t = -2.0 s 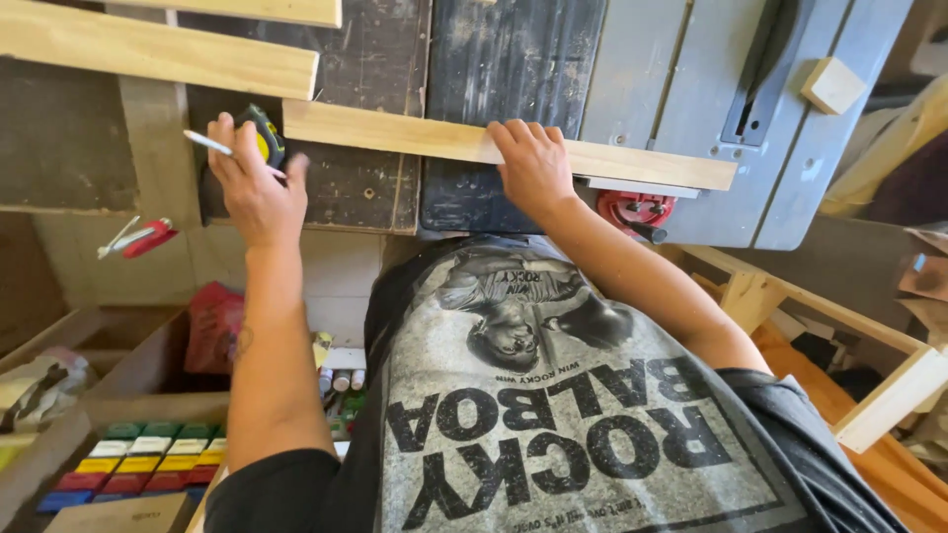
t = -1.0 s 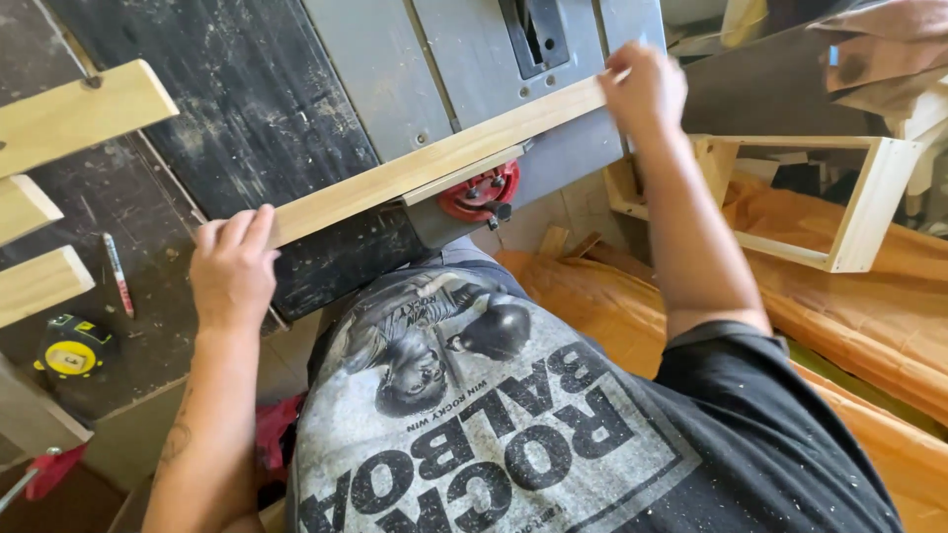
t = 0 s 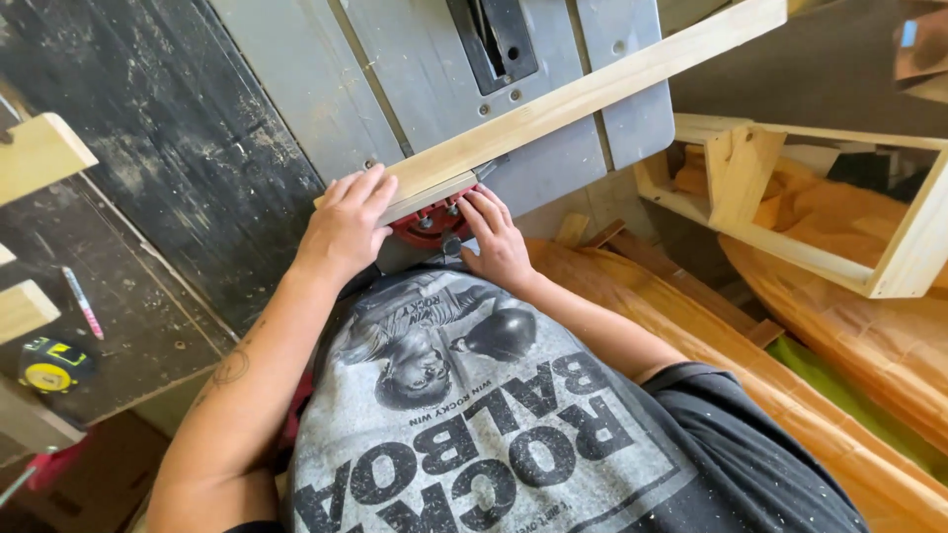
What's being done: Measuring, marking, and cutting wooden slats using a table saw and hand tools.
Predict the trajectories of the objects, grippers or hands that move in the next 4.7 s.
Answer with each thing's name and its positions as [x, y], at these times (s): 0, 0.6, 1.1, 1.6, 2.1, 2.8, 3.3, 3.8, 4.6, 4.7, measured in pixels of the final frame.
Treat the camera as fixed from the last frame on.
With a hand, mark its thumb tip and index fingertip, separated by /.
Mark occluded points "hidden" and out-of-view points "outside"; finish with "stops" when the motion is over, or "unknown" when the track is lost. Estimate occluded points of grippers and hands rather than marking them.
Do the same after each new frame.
pine slat (short piece): [548, 113] [526, 71] [525, 53] [517, 43] [518, 36] [497, 29] [483, 24] [463, 33] [436, 39] [436, 37]
red miter gauge: [434, 218] [419, 178] [415, 166] [412, 156] [413, 150] [406, 139] [400, 131] [401, 126] [396, 123] [397, 119]
left hand: [390, 233]/[396, 182] [405, 185]/[388, 118] [400, 162]/[385, 99] [405, 154]/[403, 88] [405, 142]/[402, 82] [401, 128]/[396, 74] [394, 122]/[390, 62] [397, 120]/[388, 58] stops
right hand: [461, 248]/[459, 201] [437, 207]/[439, 163] [424, 199]/[432, 148] [417, 194]/[428, 137] [419, 189]/[425, 132] [417, 184]/[423, 120] [414, 177]/[418, 110] [557, 35]/outside [553, 7]/outside [552, 7]/outside

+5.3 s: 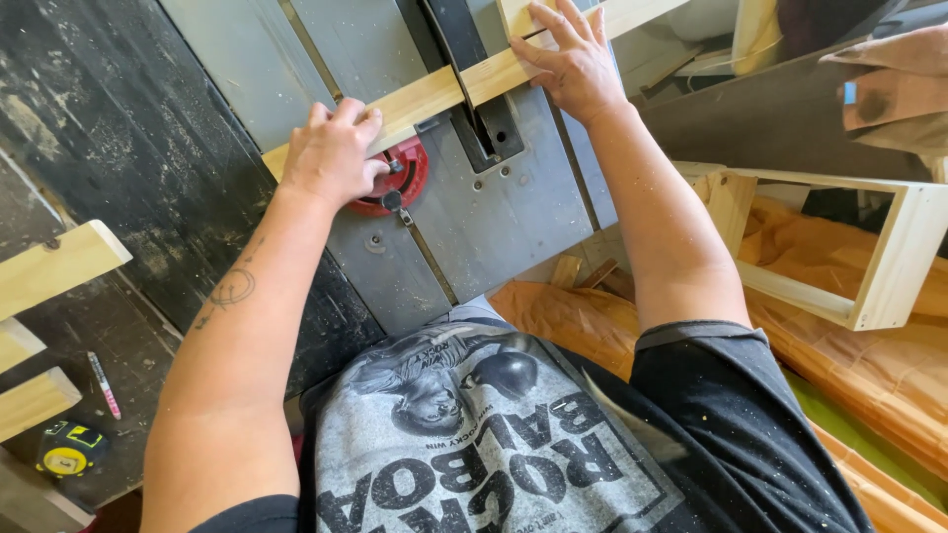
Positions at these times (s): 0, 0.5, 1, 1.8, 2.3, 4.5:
pine slat (short piece): [370, 124] [372, 164] [364, 167] [368, 167] [337, 185] [286, 226]
pine slat (long piece): [570, 41] [583, 34] [573, 15] [573, 15] [573, 15] hidden
red miter gauge: [388, 173] [402, 205] [401, 204] [407, 206] [404, 209] [409, 264]
left hand: [390, 172]/[377, 119] [399, 203]/[379, 158] [396, 203]/[372, 151] [395, 199]/[375, 150] [372, 205]/[350, 173] unknown
right hand: [532, 79]/[510, 47] [542, 25]/outside outside outside unknown

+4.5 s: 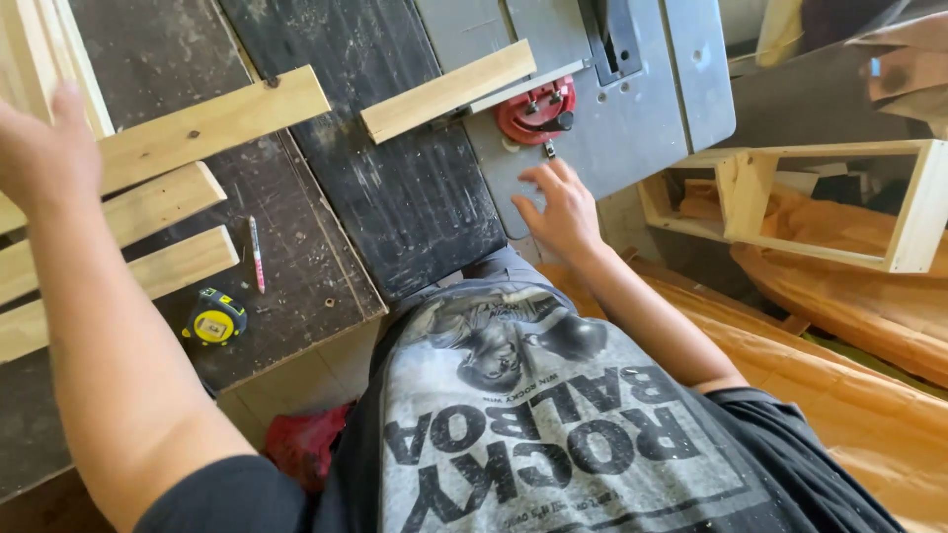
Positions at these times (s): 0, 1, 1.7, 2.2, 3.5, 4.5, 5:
pine slat (long piece): hidden [29, 89] [31, 142] stops
right hand: [518, 195]/[526, 176] [559, 213]/[572, 182] [518, 244]/[516, 246] [436, 366]/[422, 327] [283, 434]/[279, 418] [388, 319]/[386, 297] [558, 202]/[576, 199]

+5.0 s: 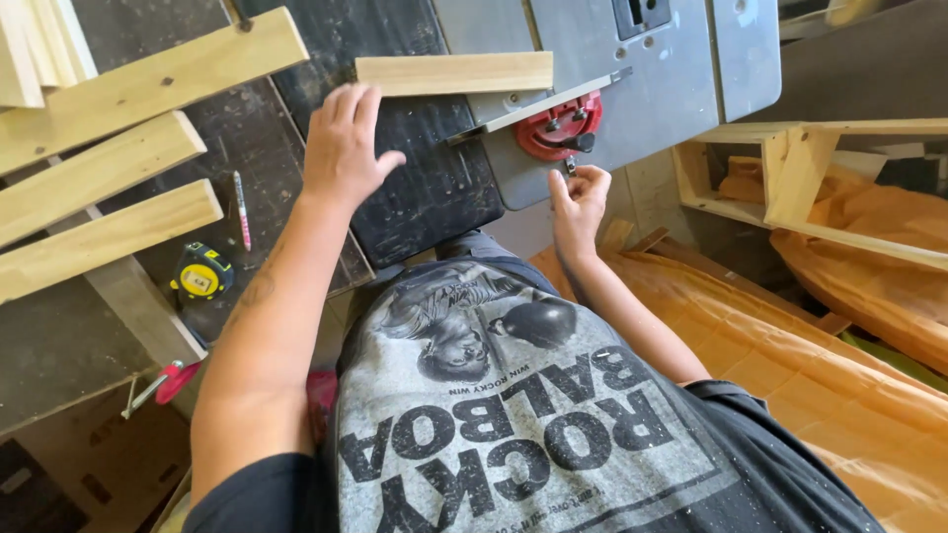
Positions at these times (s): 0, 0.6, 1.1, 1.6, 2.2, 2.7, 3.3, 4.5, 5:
pine slat (short piece): [455, 74] [399, 140] [332, 248] [323, 251] [328, 251] [272, 304] [252, 335] hidden hidden
yellow and black tape measure: [201, 274] [201, 274] [189, 280] [278, 282] [206, 317] hidden hidden [204, 311] [204, 311]
left hand: [402, 158]/[376, 91] [372, 203]/[334, 179] [269, 292]/[216, 261] [296, 290]/[261, 268] [225, 301]/[183, 296] [154, 326]/[166, 297] [118, 387]/[139, 335] unknown
right hand: [553, 174]/[574, 172] [483, 214]/[492, 216] [389, 236]/[358, 211] [320, 335]/[289, 244] [378, 258]/[359, 229] [340, 299]/[358, 333] [337, 325]/[360, 347] [369, 290]/[361, 273] [337, 287]/[335, 270]

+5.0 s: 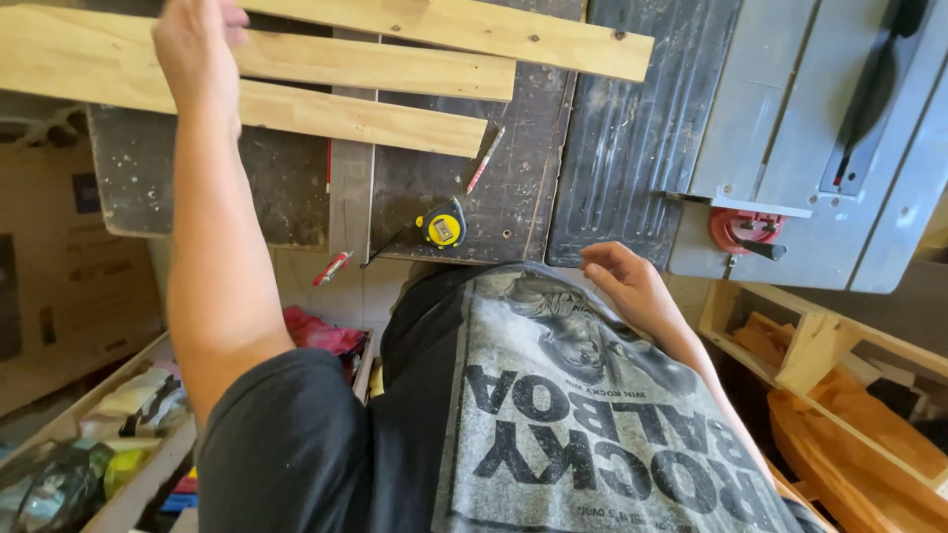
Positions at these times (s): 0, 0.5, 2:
yellow and black tape measure: [441, 225] [441, 225] [579, 296]
left hand: outside/[235, 9] [386, 224]/[378, 208] [549, 303]/[538, 288]
right hand: [589, 268]/[582, 252] [561, 263]/[557, 249] [570, 319]/[552, 286]

